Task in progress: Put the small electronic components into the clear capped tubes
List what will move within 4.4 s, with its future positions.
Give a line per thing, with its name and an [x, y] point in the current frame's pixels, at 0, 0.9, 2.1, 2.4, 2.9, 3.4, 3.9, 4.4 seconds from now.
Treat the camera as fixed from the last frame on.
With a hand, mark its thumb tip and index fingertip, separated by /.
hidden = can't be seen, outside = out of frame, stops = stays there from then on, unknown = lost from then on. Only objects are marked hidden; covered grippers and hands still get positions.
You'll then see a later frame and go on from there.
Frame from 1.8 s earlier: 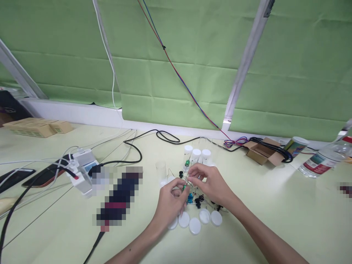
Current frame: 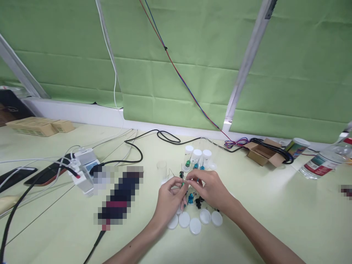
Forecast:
left hand: [190, 182]/[186, 186] [189, 182]/[186, 180] [188, 186]/[187, 182] [188, 187]/[189, 182] [191, 189]/[193, 182] stops
right hand: [190, 180]/[187, 184] [191, 178]/[185, 178] [198, 191]/[194, 191] [199, 191]/[196, 193] [202, 190]/[199, 191] [201, 193]/[198, 196] [201, 192]/[196, 195] [203, 190]/[199, 193]

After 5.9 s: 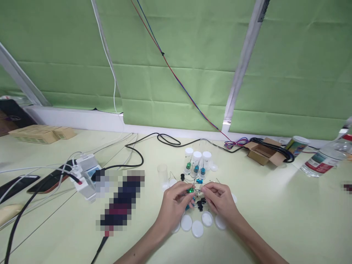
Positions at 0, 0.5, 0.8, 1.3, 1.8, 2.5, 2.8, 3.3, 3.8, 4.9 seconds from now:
left hand: [196, 193]/[198, 191] [197, 194]/[200, 192] [196, 192]/[197, 191] [194, 188]/[192, 186] [196, 190]/[195, 187] [196, 193]/[198, 191] stops
right hand: [201, 187]/[203, 196] [203, 185]/[205, 192] [206, 183]/[203, 187] [202, 187]/[200, 185] [205, 187]/[201, 189] [205, 186]/[208, 199] [206, 184]/[210, 198] [204, 188]/[203, 180] [205, 189]/[201, 186] [204, 187]/[208, 200]

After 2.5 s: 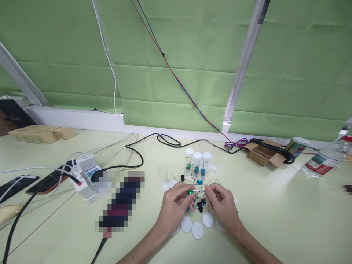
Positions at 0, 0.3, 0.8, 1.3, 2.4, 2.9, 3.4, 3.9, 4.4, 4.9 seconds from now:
left hand: [196, 194]/[198, 192] [197, 195]/[200, 193] [197, 192]/[197, 191] [198, 192]/[197, 190] [196, 194]/[199, 192] [196, 194]/[198, 193] [194, 189]/[192, 187] [195, 190]/[194, 189] [198, 193]/[196, 192] [197, 194]/[197, 193]
right hand: [205, 187]/[208, 200] [206, 185]/[210, 199] [204, 189]/[203, 181] [206, 190]/[202, 187] [204, 188]/[208, 201] [203, 186]/[208, 199] [203, 190]/[199, 183] [203, 192]/[199, 189] [203, 192]/[200, 193] [203, 189]/[205, 200]

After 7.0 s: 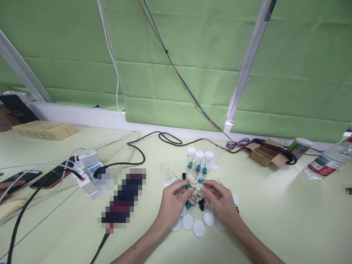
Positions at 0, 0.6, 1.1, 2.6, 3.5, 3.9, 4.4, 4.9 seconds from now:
green component with wire leads: [188, 187] [190, 188] [190, 188] [192, 190] [192, 190] [191, 195] stops
right hand: [202, 188]/[201, 186] [205, 188]/[204, 196] [203, 188]/[207, 200] [204, 191]/[205, 200] [209, 193]/[201, 190] [211, 197]/[202, 196] [211, 201]/[200, 197] [207, 201]/[199, 199]

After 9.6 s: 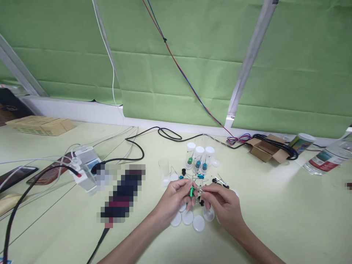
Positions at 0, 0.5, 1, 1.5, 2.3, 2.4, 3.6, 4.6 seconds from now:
right hand: [205, 193]/[200, 193] [204, 193]/[200, 195] [204, 193]/[200, 195] [204, 192]/[199, 191] [204, 194]/[194, 193] [204, 196]/[194, 194] [201, 197]/[197, 196] [205, 191]/[202, 204]

